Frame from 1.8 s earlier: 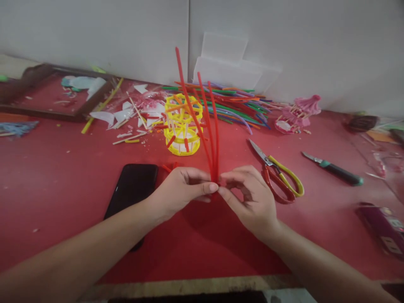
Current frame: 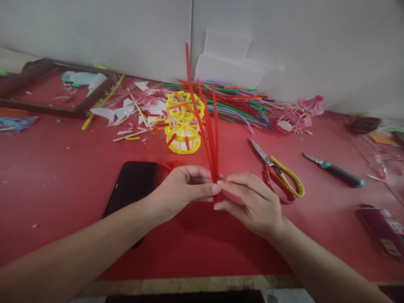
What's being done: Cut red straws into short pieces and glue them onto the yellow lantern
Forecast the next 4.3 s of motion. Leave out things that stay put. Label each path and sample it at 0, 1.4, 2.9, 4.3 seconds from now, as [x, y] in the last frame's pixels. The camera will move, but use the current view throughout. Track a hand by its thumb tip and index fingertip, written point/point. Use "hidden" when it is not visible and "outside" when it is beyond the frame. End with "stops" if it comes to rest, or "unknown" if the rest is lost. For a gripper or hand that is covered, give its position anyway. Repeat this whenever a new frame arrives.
bunch of long red straws: [208, 135] [206, 132] [206, 129] [229, 97]
left hand: [225, 191]/[215, 185] [223, 189]/[216, 184] [224, 188]/[225, 185] [219, 183]/[224, 174]
right hand: [218, 203]/[218, 186] [219, 199]/[216, 186] [218, 194]/[212, 198] [215, 188]/[216, 197]

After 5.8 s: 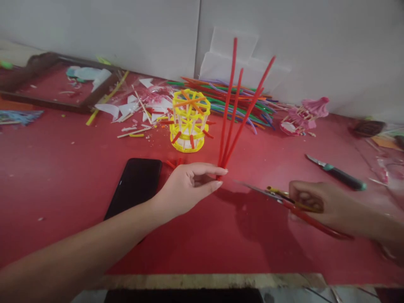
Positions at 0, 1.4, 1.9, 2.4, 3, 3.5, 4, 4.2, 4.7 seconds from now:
bunch of long red straws: [235, 114] [233, 137] [234, 135] [237, 134] [224, 138] [231, 137] [246, 139] [277, 132] [264, 140]
red and yellow handled scissors: hidden [276, 206] [273, 207] [271, 208] [281, 189] [260, 174] [264, 172] stops
short red straw pieces: hidden hidden hidden hidden hidden hidden [226, 196] [225, 194] [193, 171]
left hand: [221, 184]/[226, 174] [224, 194]/[227, 181] [223, 192]/[225, 181] [224, 196]/[227, 185] [222, 188]/[225, 174] [225, 193]/[230, 182] [229, 206]/[235, 192] [230, 203]/[234, 178] [195, 169]/[205, 154]

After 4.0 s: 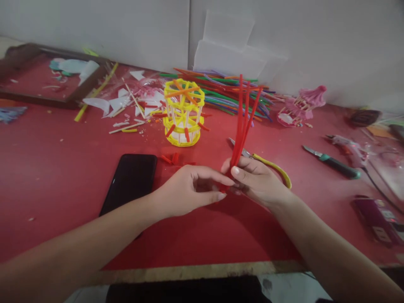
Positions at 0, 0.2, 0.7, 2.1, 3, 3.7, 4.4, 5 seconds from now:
bunch of long red straws: [242, 130] [273, 122] [260, 131] [255, 136] [249, 136] [227, 130] [215, 138] [210, 135]
short red straw pieces: [222, 189] [221, 187] [188, 165] [182, 158] stops
left hand: [225, 199]/[232, 185] [226, 195]/[230, 171] [191, 164]/[201, 148] [221, 182]/[218, 170] [227, 192]/[215, 175] [230, 192]/[216, 175] [228, 195]/[216, 171] [229, 202]/[216, 177]
right hand: [229, 169]/[221, 171] [239, 161]/[236, 167] [239, 162]/[237, 168] [227, 176]/[222, 179] [222, 179]/[217, 180] [222, 185]/[225, 168] [216, 198]/[219, 182] [217, 198]/[222, 187]

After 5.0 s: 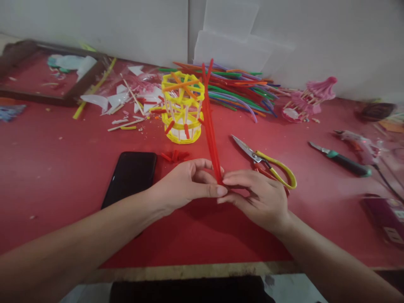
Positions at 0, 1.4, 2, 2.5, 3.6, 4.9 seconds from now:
bunch of long red straws: [210, 130] [208, 132] [213, 120] [230, 118] [234, 115] [240, 139]
red and yellow handled scissors: [265, 163] [265, 163] [265, 163] [265, 163] [286, 209] [279, 212]
left hand: [231, 201]/[218, 175] [233, 186]/[216, 166] [231, 177]/[215, 169] [226, 179]/[228, 169] [223, 181]/[225, 171] [223, 194]/[227, 182]
right hand: [218, 197]/[223, 185] [222, 189]/[217, 195] [220, 183]/[222, 193] [216, 186]/[217, 195] [278, 220]/[299, 214] [273, 228]/[294, 217]

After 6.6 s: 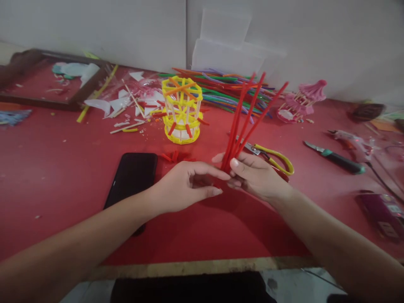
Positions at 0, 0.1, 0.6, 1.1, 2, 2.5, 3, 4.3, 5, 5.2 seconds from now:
bunch of long red straws: [244, 125] [258, 97] [282, 110] [277, 112] stops
short red straw pieces: [197, 165] [195, 164] [185, 157] [192, 173] stops
left hand: [223, 193]/[231, 180] [221, 190]/[229, 179] [176, 148]/[186, 146] [179, 168]/[186, 150] [204, 179]/[205, 168] [194, 179]/[195, 170] [191, 162]/[193, 164] [188, 156]/[191, 156] [181, 165]/[188, 167] [185, 162]/[194, 164]
right hand: [229, 161]/[221, 168] [226, 159]/[222, 168] [236, 152]/[233, 160] [234, 152]/[229, 161] stops

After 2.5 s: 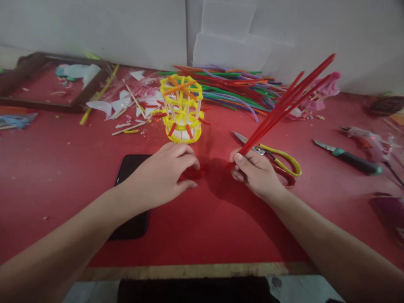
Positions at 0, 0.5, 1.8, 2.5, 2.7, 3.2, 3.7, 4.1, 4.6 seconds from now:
bunch of long red straws: [281, 109] [281, 109] [282, 109] [282, 109] [282, 109] [282, 110] [285, 111] [289, 110] [310, 141]
short red straw piece: hidden hidden hidden hidden hidden [197, 164] [207, 169] [209, 160] [212, 168]
left hand: [196, 181]/[196, 171] [192, 164]/[194, 166] [189, 157]/[192, 157] [181, 166]/[190, 168] [186, 164]/[195, 165] [192, 164]/[193, 163] [206, 171]/[198, 168] [208, 164]/[199, 162] [212, 172]/[210, 171]
right hand: [235, 154]/[232, 163] [236, 155]/[231, 162] [235, 155]/[231, 162] [234, 155]/[230, 163] [235, 154]/[231, 162] [235, 154]/[231, 162] [224, 168]/[219, 176] [227, 165]/[219, 171] [226, 171]/[218, 170]

